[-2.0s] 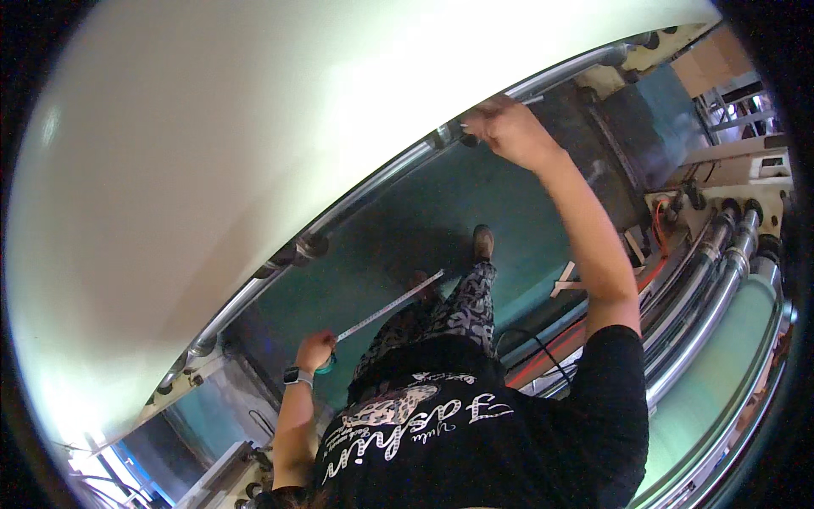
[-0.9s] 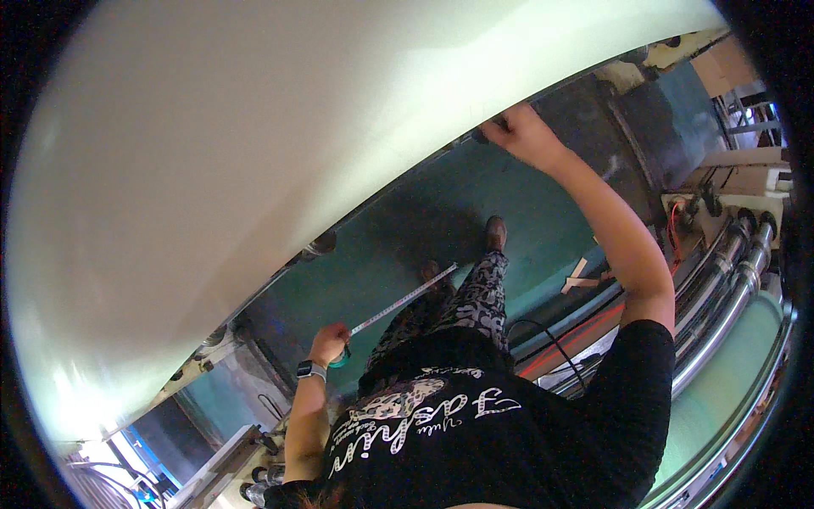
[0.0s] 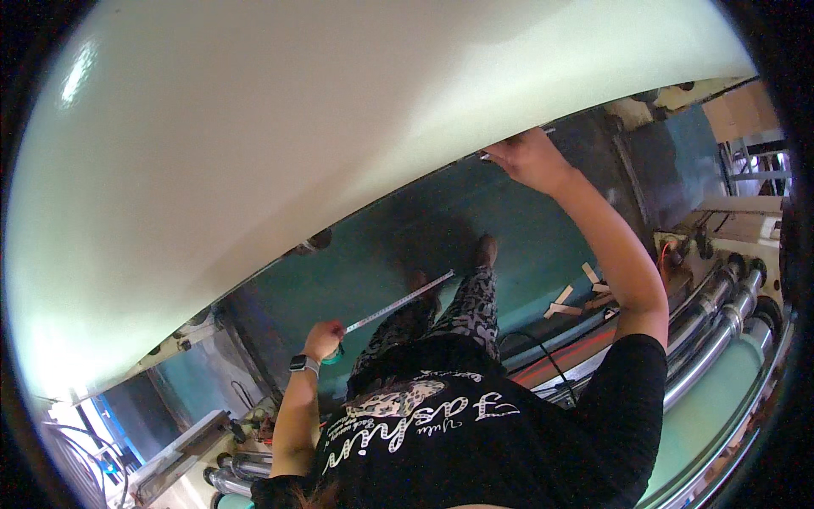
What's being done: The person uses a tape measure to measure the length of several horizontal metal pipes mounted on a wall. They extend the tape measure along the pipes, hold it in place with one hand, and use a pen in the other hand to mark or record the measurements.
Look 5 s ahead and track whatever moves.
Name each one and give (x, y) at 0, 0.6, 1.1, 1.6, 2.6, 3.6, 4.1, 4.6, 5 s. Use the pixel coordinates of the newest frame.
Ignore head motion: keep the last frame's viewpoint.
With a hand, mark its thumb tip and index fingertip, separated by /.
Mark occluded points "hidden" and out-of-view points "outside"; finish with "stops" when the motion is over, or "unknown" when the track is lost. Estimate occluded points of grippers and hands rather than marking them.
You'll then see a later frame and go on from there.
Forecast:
green tape measure: (333, 354) (333, 356) (332, 353) (329, 364) (314, 343) (327, 329) (345, 324) (369, 325) (410, 321)
long metal hex key: (515, 145) (469, 193) (435, 226) (418, 226) hidden hidden (476, 197) (485, 208) (491, 217)
silver hex key: hidden hidden (459, 167) (466, 171) hidden (479, 232) (503, 161) (499, 135) (503, 194)
left hand: (341, 331)/(341, 330) (338, 334)/(339, 334) (339, 333)/(339, 332) (333, 344)/(336, 344) (321, 324)/(322, 326) (342, 312)/(337, 315) (355, 304)/(355, 307) (380, 304)/(376, 307) (416, 294)/(414, 301)
right hand: (492, 152)/(481, 143) (465, 147)/(454, 126) (445, 190)/(437, 194) (462, 169)/(440, 174) (465, 162)/(444, 171) (473, 243)/(474, 244) (496, 164)/(491, 165) (494, 136)/(489, 137) (505, 207)/(503, 214)

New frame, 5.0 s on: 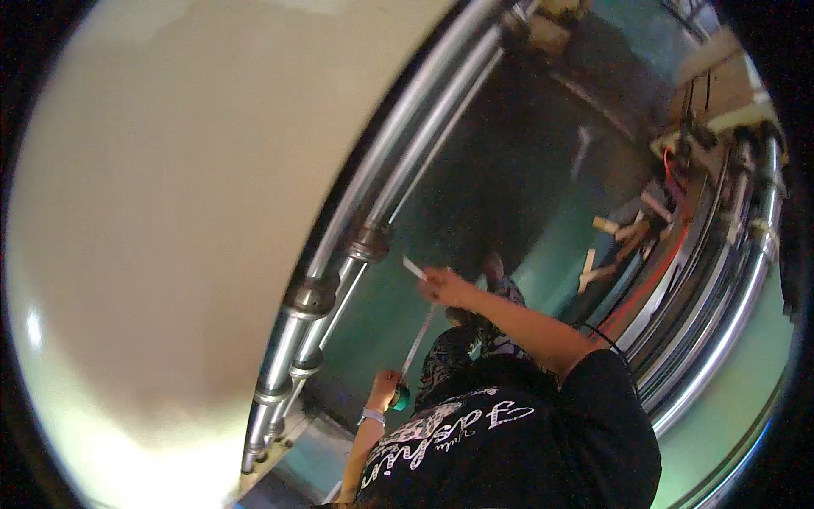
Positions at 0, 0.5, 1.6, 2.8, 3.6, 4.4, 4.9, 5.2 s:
green tape measure: (399, 397) (445, 409) (538, 322) (559, 282) (556, 281) (547, 264) (552, 281) (546, 279)
long metal hex key: (423, 287) (435, 294) (518, 307) (545, 267) (542, 267) (534, 257) (540, 270) (535, 267)
silver hex key: (415, 268) (420, 284) (406, 220) hidden hidden hidden (328, 153) (332, 155)
left hand: (397, 374)/(399, 379) (441, 397)/(444, 393) (521, 330)/(521, 326) (541, 290)/(544, 286) (538, 289)/(541, 285) (529, 275)/(532, 269) (534, 289)/(536, 286) (528, 289)/(530, 284)
right hand: (421, 281)/(424, 286) (434, 293)/(444, 289) (413, 220)/(414, 213) (314, 173)/(304, 168) (312, 180)/(306, 175) (321, 183)/(314, 179) (318, 169)/(312, 164) (318, 169)/(312, 163)

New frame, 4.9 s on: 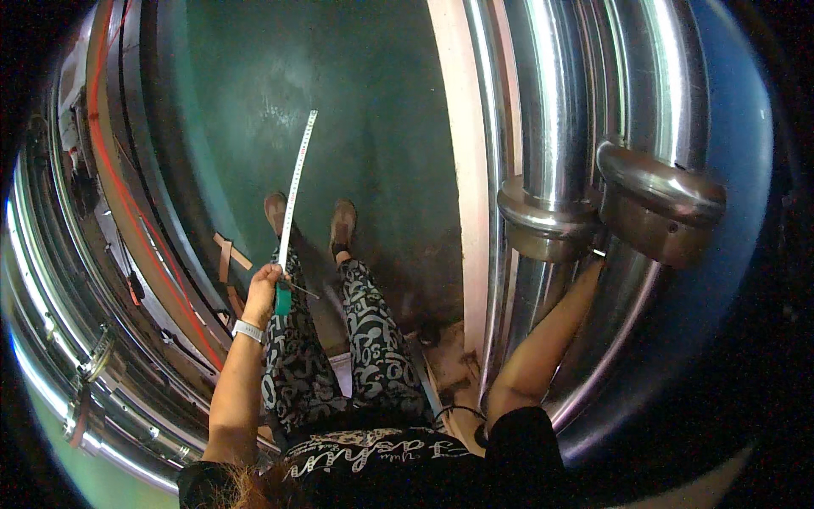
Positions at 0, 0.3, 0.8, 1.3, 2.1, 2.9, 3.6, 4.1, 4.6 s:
green tape measure: (282, 298) (291, 297) (282, 296) (285, 296) (315, 365) (148, 4) hidden hidden outside
long metal hex key: (301, 289) (311, 290) (302, 288) (307, 287) hidden (457, 201) (448, 159) (453, 145) (463, 139)
left hand: (279, 265)/(283, 272) (287, 262)/(291, 269) (278, 261)/(282, 269) (284, 262)/(288, 269) (344, 313)/(346, 327) outside unknown
right hand: (604, 234)/(606, 225) (603, 234)/(605, 226) (602, 221)/(605, 214) (599, 222)/(603, 217) (347, 293)/(339, 299) (519, 249)/(522, 208) (516, 222)/(524, 170) (514, 208)/(526, 164) (514, 203)/(525, 164)

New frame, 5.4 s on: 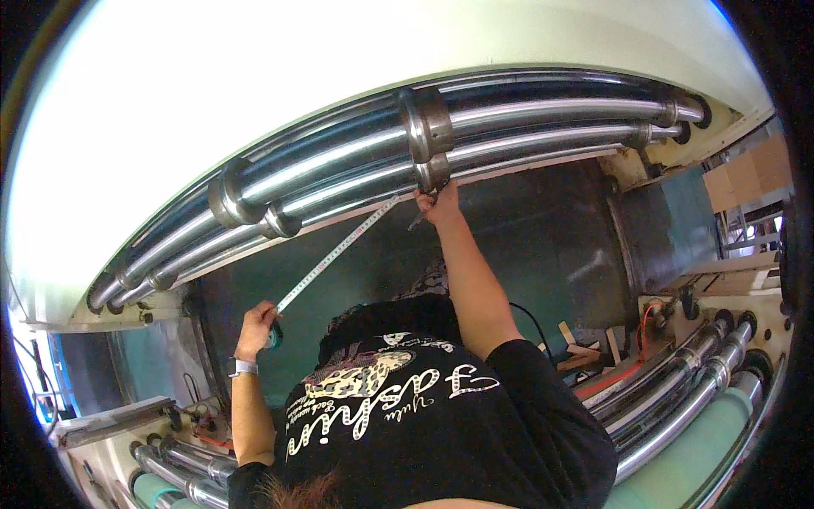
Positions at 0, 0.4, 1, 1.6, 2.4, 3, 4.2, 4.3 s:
green tape measure: (272, 332) (267, 315) (269, 258) (280, 229) stops
long metal hex key: (417, 220) (416, 221) (442, 225) (447, 208) (446, 206) (444, 205) (420, 226) (419, 225)
silver hex key: hidden hidden (461, 188) (467, 171) (464, 169) (461, 170) (450, 194) (450, 194)
left hand: (274, 310)/(277, 313) (271, 293)/(273, 296) (271, 246)/(271, 244) (278, 225)/(279, 223) (275, 223)/(278, 221) (276, 224)/(276, 221) (277, 225)/(273, 229) (277, 226)/(274, 229)
right hand: (452, 174)/(422, 177) (453, 176)/(424, 176) (435, 184)/(439, 186) (446, 164)/(448, 170) (447, 161)/(449, 165) (446, 160)/(449, 167) (441, 176)/(431, 183) (441, 177)/(432, 183)

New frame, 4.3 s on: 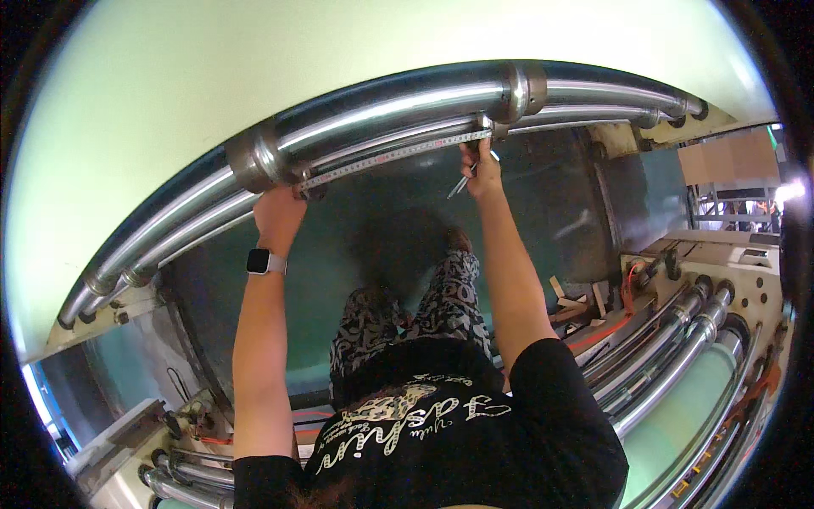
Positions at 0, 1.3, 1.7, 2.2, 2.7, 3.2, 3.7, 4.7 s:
green tape measure: (299, 190) (298, 190) (298, 189) (304, 185) (306, 188) (314, 178) (320, 174) (315, 181)
long metal hex key: (459, 186) (457, 185) (487, 181) (486, 170) (493, 175) (506, 171) (495, 170) (502, 184)
silver hex key: (493, 155) (496, 158) (512, 142) (513, 140) (509, 137) (507, 131) (503, 133) (505, 142)
left hand: (297, 189)/(291, 193) (297, 187)/(289, 192) (295, 190)/(289, 194) (295, 191)/(295, 192) (295, 189)/(297, 187) (298, 188)/(299, 182) (304, 180)/(305, 174) (302, 185)/(303, 181)
right hand: (487, 137)/(472, 142) (483, 138)/(474, 145) (487, 132)/(490, 137) (494, 130)/(497, 134) (492, 132)/(495, 134) (491, 133)/(495, 133) (489, 131)/(492, 132) (490, 138)/(496, 142)

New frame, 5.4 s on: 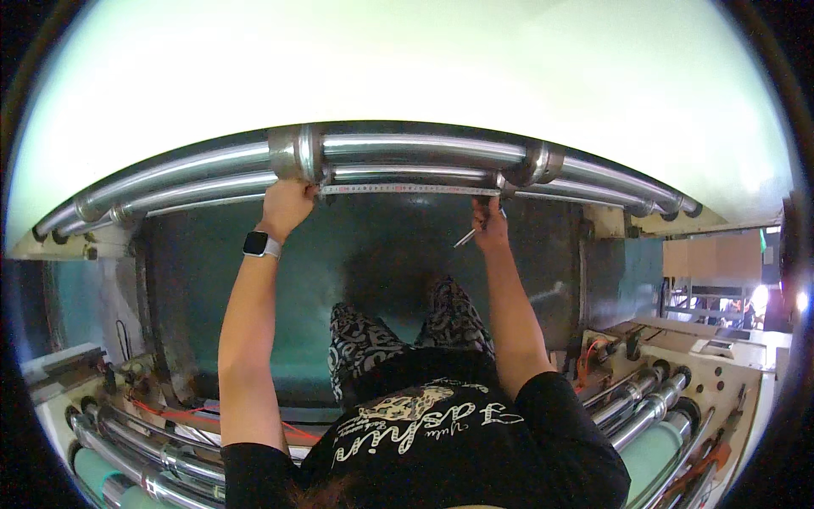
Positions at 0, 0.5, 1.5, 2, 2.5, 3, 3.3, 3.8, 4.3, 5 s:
long metal hex key: (466, 238) (467, 237) (469, 238) (493, 228) (499, 239) (502, 228) (504, 222) (500, 218) (506, 213) (515, 206)
silver hex key: (501, 213) (504, 214) (506, 214) (526, 204) (526, 204) (529, 200) (530, 197) (527, 195) (526, 196) (529, 204)
right hand: (496, 196)/(484, 197) (498, 196)/(488, 198) (499, 196)/(487, 199) (506, 191)/(510, 194) (505, 194)/(506, 198) (510, 190)/(511, 192) (512, 187)/(512, 188) (513, 185)/(514, 189) (514, 188)/(514, 191) (507, 191)/(509, 194)

